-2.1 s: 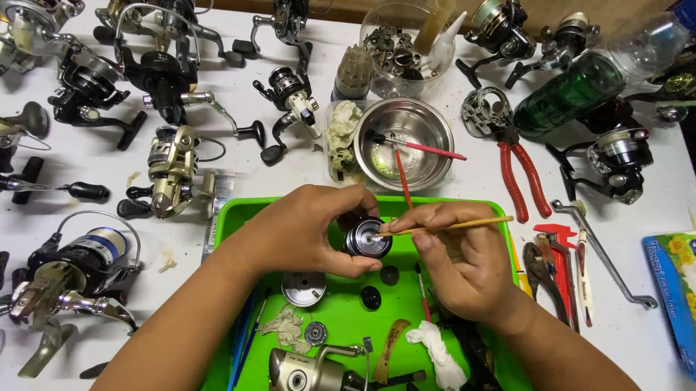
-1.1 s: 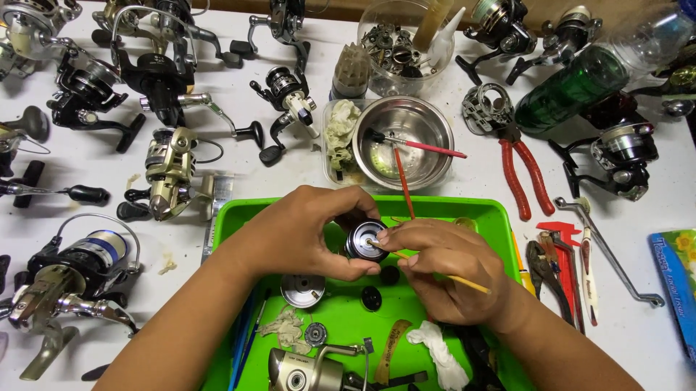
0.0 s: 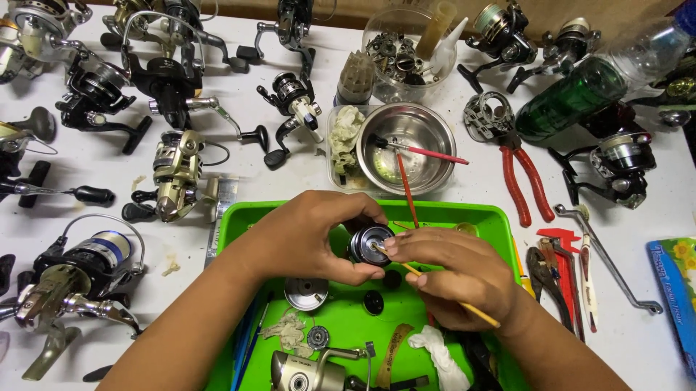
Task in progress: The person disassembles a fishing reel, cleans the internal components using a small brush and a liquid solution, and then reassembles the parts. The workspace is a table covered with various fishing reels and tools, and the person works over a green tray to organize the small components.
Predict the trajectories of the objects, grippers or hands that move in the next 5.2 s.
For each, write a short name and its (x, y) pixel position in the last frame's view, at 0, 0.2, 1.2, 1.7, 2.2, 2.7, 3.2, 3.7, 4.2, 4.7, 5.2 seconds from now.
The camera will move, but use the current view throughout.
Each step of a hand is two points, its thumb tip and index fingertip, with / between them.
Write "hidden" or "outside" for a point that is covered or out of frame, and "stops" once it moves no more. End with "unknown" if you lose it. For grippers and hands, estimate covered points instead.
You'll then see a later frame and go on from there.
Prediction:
thin yellow-handled brush: (436, 285) (438, 281) (440, 274) (444, 271) (448, 266) stops
right hand: (418, 284)/(421, 282) (421, 282)/(425, 279) (418, 271)/(431, 273) (422, 271)/(436, 270) (427, 268)/(441, 263) (426, 265)/(441, 261) (424, 267)/(437, 263) (419, 266)/(434, 262) stops

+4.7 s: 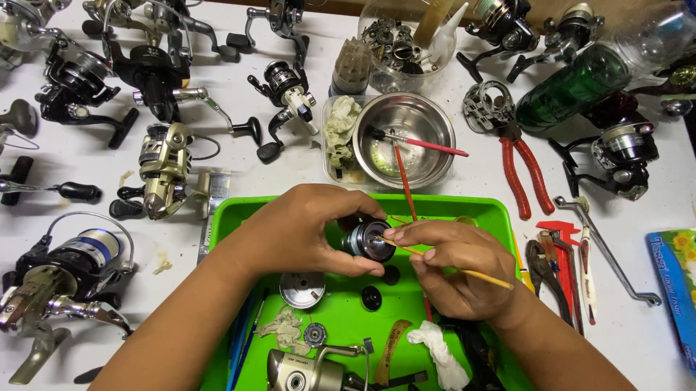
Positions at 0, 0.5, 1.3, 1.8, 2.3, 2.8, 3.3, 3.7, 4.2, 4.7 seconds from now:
black and silver reel spool: (373, 240) (372, 241) (373, 241) (371, 241) (350, 199) (283, 180) (263, 163) (249, 151) (233, 138) (225, 144)
thin yellow-handled brush: (446, 263) (446, 262) (443, 271) (441, 272) (449, 242) (446, 258) (443, 272) (441, 282) stops
silver metal reel cup: (302, 287) (302, 287) (302, 287) (302, 287) (302, 287) (302, 287) (298, 285) (345, 215) (314, 256) (329, 250)
left hand: (375, 278)/(377, 222) (376, 278)/(377, 224) (374, 275)/(379, 224) (371, 273)/(381, 223) (352, 226)/(362, 179) (299, 209)/(282, 149) unknown
right hand: (419, 263)/(433, 256) (418, 261)/(433, 255) (415, 267)/(427, 266) (414, 271)/(420, 270) (455, 281)/(433, 250) (332, 308)/(319, 271) (310, 306)/(290, 264) (353, 245)/(331, 186) (327, 281)/(303, 241) (309, 319)/(312, 322)

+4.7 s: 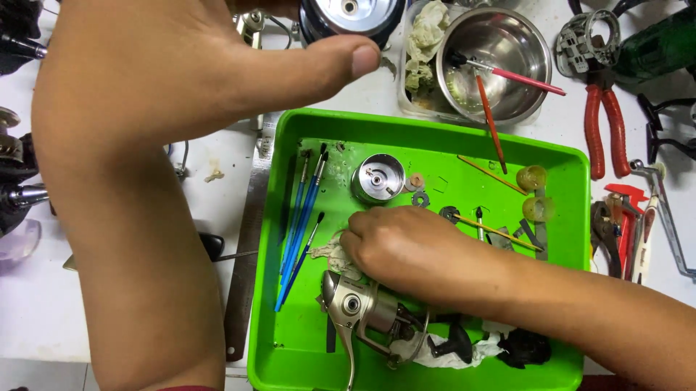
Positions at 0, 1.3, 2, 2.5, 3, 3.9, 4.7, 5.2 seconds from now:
black and silver reel spool: (350, 13) (478, 210) (481, 226) (478, 228) (479, 226) (490, 193) (470, 225) (471, 231)
thin yellow-handled brush: (497, 232) (497, 232) (497, 232) (497, 232) (497, 232) (497, 232) (496, 239) (680, 248)
small metal drag washer: hidden (497, 211) (488, 229) (482, 231) (485, 230) (500, 196) (476, 228) (477, 234)
left hand: (372, 61)/(343, 4) (475, 246)/(497, 197) (475, 261)/(495, 215) (469, 263)/(494, 217) (471, 263)/(492, 214) (490, 230)/(509, 174) (468, 265)/(483, 211) (469, 271)/(486, 214)
right hand: (364, 250)/(369, 253) (502, 221)/(504, 213) (537, 227)/(516, 214) (497, 250)/(489, 234) (548, 231)/(531, 225) (596, 245)/(600, 235) (528, 256)/(529, 255) (582, 261)/(585, 244)

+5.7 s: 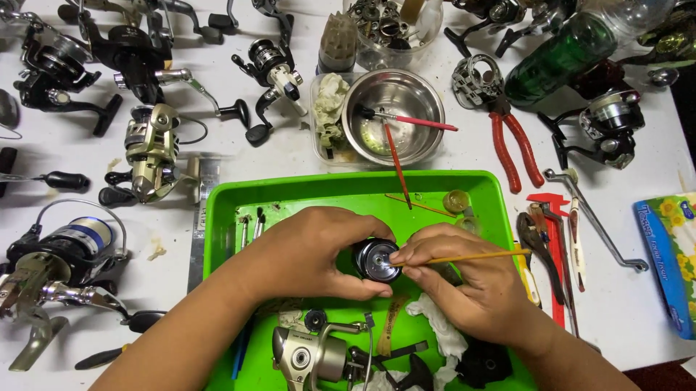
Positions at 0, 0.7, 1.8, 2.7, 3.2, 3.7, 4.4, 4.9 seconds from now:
thin yellow-handled brush: (459, 257) (447, 262) (469, 277) (455, 281) (461, 282) (458, 286) (457, 292) (458, 293)
right hand: (409, 268)/(403, 262) (404, 269)/(398, 262) (414, 275)/(414, 271) (406, 276)/(408, 270) (410, 275)/(411, 271) (407, 276)/(407, 274) stops

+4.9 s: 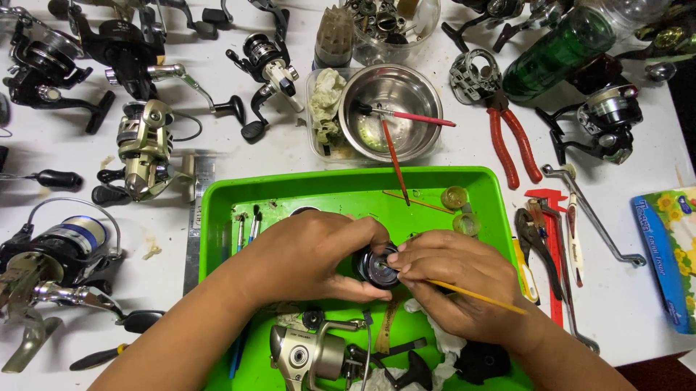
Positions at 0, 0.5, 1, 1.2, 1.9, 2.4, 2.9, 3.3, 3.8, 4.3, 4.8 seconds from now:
thin yellow-handled brush: (457, 289) (457, 288) (462, 286) (466, 279) (453, 301) (447, 316) (460, 295) (457, 297) (452, 316) (448, 269) (467, 280)
left hand: (381, 300)/(376, 248) (386, 301)/(383, 266) (384, 299)/(378, 269) (385, 300)/(376, 269) (384, 297)/(375, 270) (384, 292)/(362, 273) (387, 293)/(355, 271) (385, 292)/(364, 270) stops
right hand: (406, 278)/(406, 273) (404, 278)/(405, 276) (409, 279)/(409, 277) (412, 276)/(413, 274) (404, 283)/(401, 283) (402, 293)/(397, 289) (409, 282)/(408, 279) (404, 283)/(404, 278) (404, 290)/(399, 286) (395, 275)/(397, 264) (405, 277)/(407, 270)

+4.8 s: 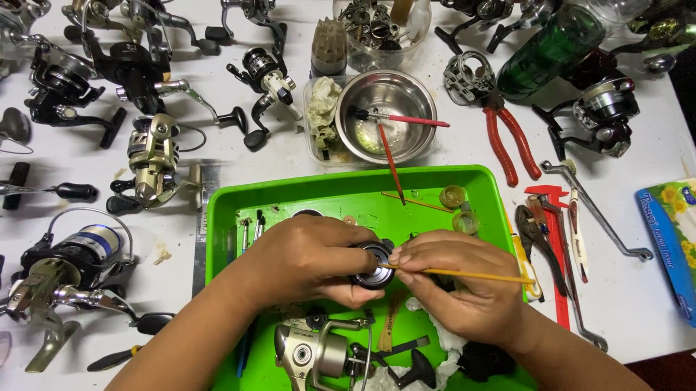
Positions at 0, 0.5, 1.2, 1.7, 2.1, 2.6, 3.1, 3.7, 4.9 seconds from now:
thin yellow-handled brush: (458, 274) (458, 274) (457, 276) (450, 280) (452, 281) (450, 285) (447, 291) stops
left hand: (379, 287)/(362, 265) (382, 289)/(369, 268) (384, 293)/(371, 265) (378, 295)/(363, 246) (379, 292)/(362, 244) (380, 291)/(372, 244) stops

